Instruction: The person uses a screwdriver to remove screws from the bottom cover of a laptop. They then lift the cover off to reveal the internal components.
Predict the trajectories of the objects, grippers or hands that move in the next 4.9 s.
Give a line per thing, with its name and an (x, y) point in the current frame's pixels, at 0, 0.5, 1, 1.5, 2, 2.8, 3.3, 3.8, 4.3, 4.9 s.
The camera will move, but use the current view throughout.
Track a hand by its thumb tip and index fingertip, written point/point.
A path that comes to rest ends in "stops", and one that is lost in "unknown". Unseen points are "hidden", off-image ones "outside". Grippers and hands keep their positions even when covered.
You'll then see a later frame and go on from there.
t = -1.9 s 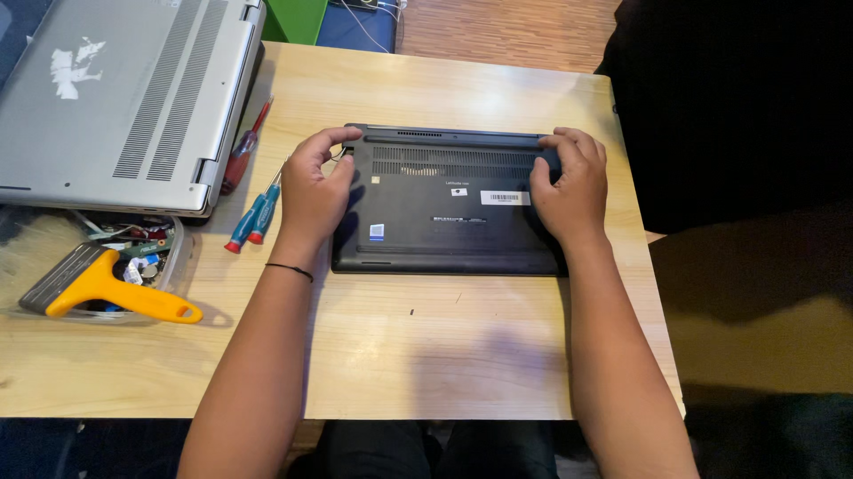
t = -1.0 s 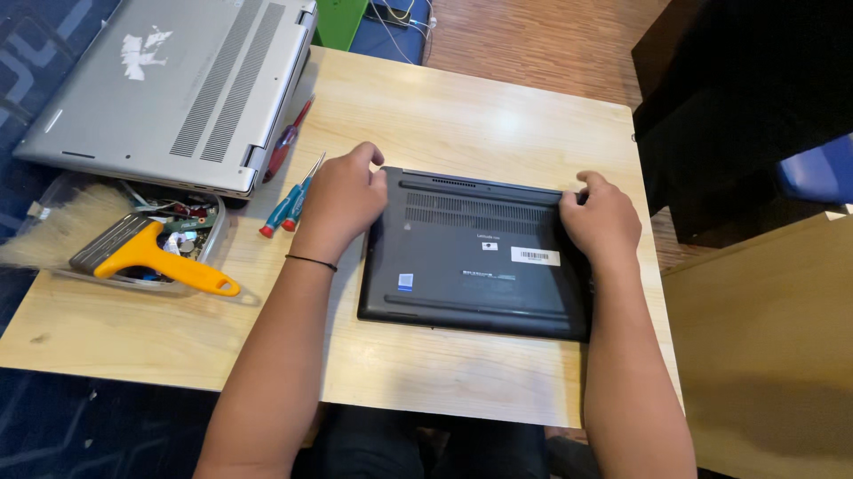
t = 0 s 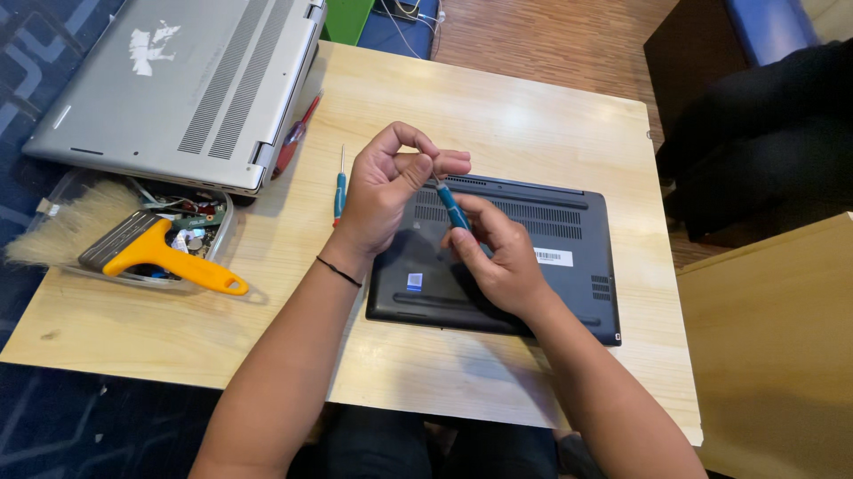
teal screwdriver with red cap: (449, 204) (456, 202) (482, 210) (487, 356) (415, 260) (388, 148) (423, 128) (407, 146) (409, 154) (411, 153)
left hand: (431, 153)/(431, 152) (443, 159)/(453, 155) (442, 184)/(448, 172) (414, 176)/(424, 183) (362, 193)/(366, 178) (382, 137)/(384, 137) (358, 170)/(363, 151) (384, 190)/(394, 186) (395, 189)/(405, 189) (392, 188)/(399, 192)
right hand: (458, 233)/(447, 197) (456, 226)/(459, 200) (487, 215)/(477, 195) (495, 367)/(493, 346) (428, 271)/(414, 261) (408, 214)/(435, 183) (445, 90)/(465, 120) (408, 119)/(420, 127) (402, 131)/(417, 137) (416, 126)/(424, 137)

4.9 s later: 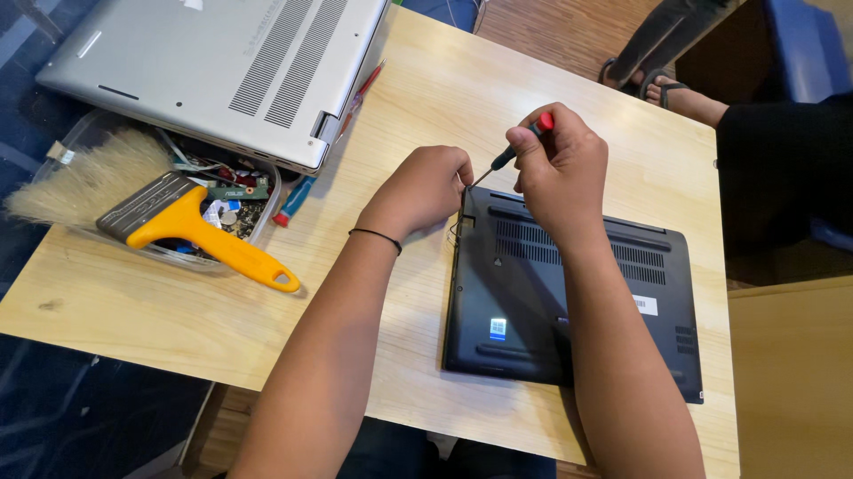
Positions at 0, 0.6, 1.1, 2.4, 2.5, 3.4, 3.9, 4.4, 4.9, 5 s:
left hand: (458, 184)/(464, 190) (453, 184)/(464, 184) (456, 180)/(470, 188) (468, 183)/(485, 156) (459, 183)/(481, 173) (454, 180)/(469, 186) stops
right hand: (515, 123)/(519, 136) (525, 123)/(527, 132) (537, 120)/(541, 138) (529, 128)/(533, 134) (529, 129)/(535, 134) (512, 137)/(526, 142) (517, 136)/(530, 140) (514, 138)/(527, 142) (511, 144)/(523, 145) (509, 146)/(520, 145)

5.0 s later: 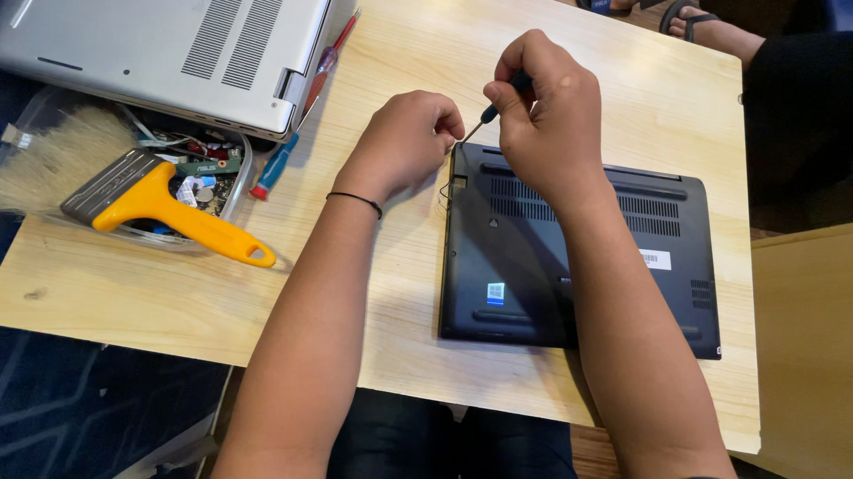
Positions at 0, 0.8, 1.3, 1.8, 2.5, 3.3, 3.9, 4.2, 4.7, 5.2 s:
right hand: (497, 92)/(508, 89) (511, 110)/(496, 78) (504, 109)/(494, 86) stops

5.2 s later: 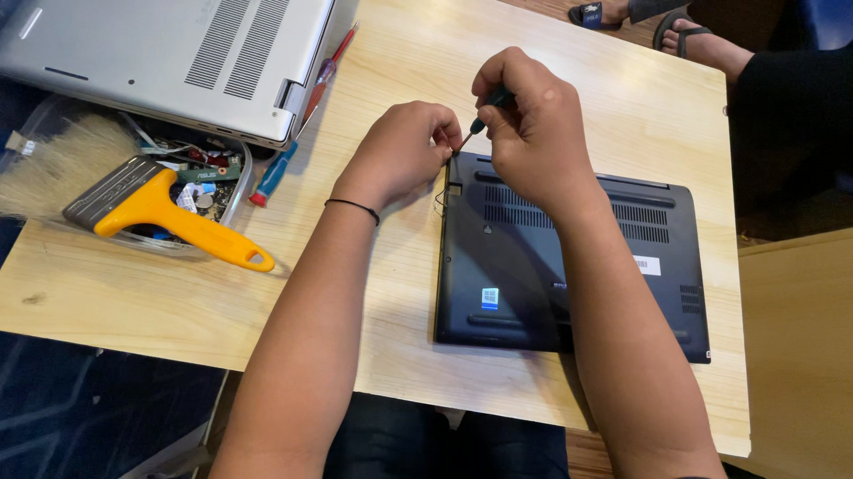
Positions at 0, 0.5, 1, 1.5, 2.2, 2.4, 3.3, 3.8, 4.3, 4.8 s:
black laptop: (568, 255) (575, 259) (567, 264) (527, 256) stops
teal screwdriver with red cap: (480, 124) outside (732, 185) (610, 138) (607, 129) (597, 136) (594, 151) (587, 148) (600, 136) (596, 139)
left hand: (440, 149)/(456, 153) (452, 152)/(463, 158) (457, 146)/(454, 146) (479, 156)/(488, 156) (491, 159)/(503, 154) (525, 143)/(550, 130) (578, 161)/(596, 155) (599, 161)/(604, 141) (587, 156)/(599, 140) (584, 153)/(597, 150)
right hand: (493, 119)/(484, 100) outside (773, 176)/(775, 177) (615, 117)/(640, 90) (604, 106)/(634, 99) (586, 118)/(617, 111) (604, 136)/(598, 131) (599, 148)/(579, 98) (621, 149)/(583, 96) (614, 147)/(594, 103)

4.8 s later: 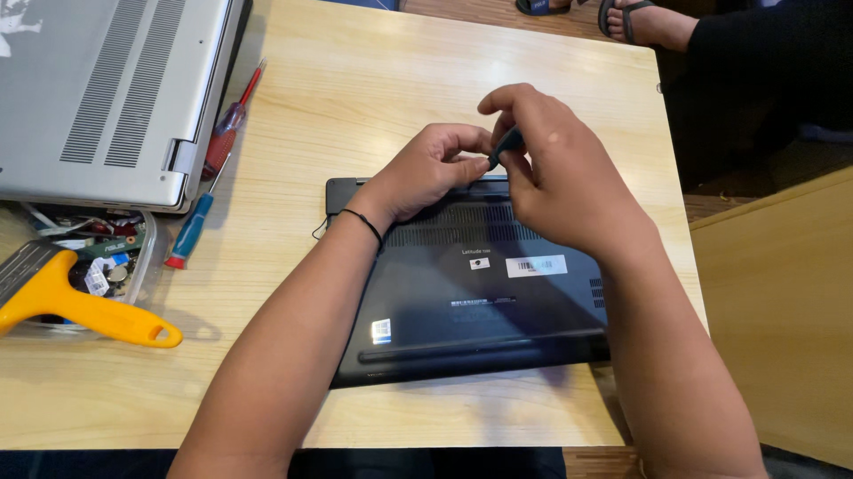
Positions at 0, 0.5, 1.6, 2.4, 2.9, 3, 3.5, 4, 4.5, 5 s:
teal screwdriver with red cap: (501, 149) (516, 144) (502, 157) (504, 144) (499, 130) (501, 127) (604, 122) (631, 133) (627, 149) (651, 128)
left hand: (494, 164)/(510, 158) (462, 171)/(494, 145) (452, 166)/(469, 176) (489, 165)/(489, 162) (491, 162)/(473, 155) (501, 161)/(475, 154) (479, 182)/(485, 169) (470, 185)/(475, 176) (470, 183)/(475, 177) (474, 177)/(476, 174)
right hand: (517, 157)/(486, 116) (524, 119)/(535, 125) (504, 135)/(517, 140) (476, 132)/(494, 118) (495, 145)/(474, 106) (498, 144)/(476, 102) (597, 98)/(622, 95) (618, 108)/(644, 110) (644, 91)/(656, 140) (626, 116)/(641, 127)

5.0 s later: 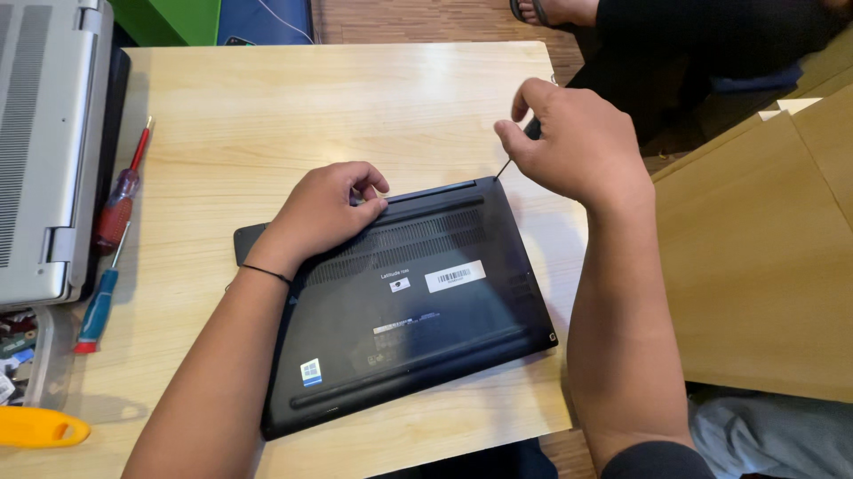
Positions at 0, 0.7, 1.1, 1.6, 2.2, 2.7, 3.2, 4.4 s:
teal screwdriver with red cap: (529, 132) (517, 144) (516, 149) (513, 148) (519, 137) (516, 147) (490, 160) (400, 273)
right hand: (503, 125)/(522, 130) (551, 142)/(506, 127) (544, 124)/(521, 118) (531, 151)/(497, 128) (529, 144)/(489, 127) (547, 143)/(497, 135) (487, 187)/(502, 171) (389, 247)/(441, 259)

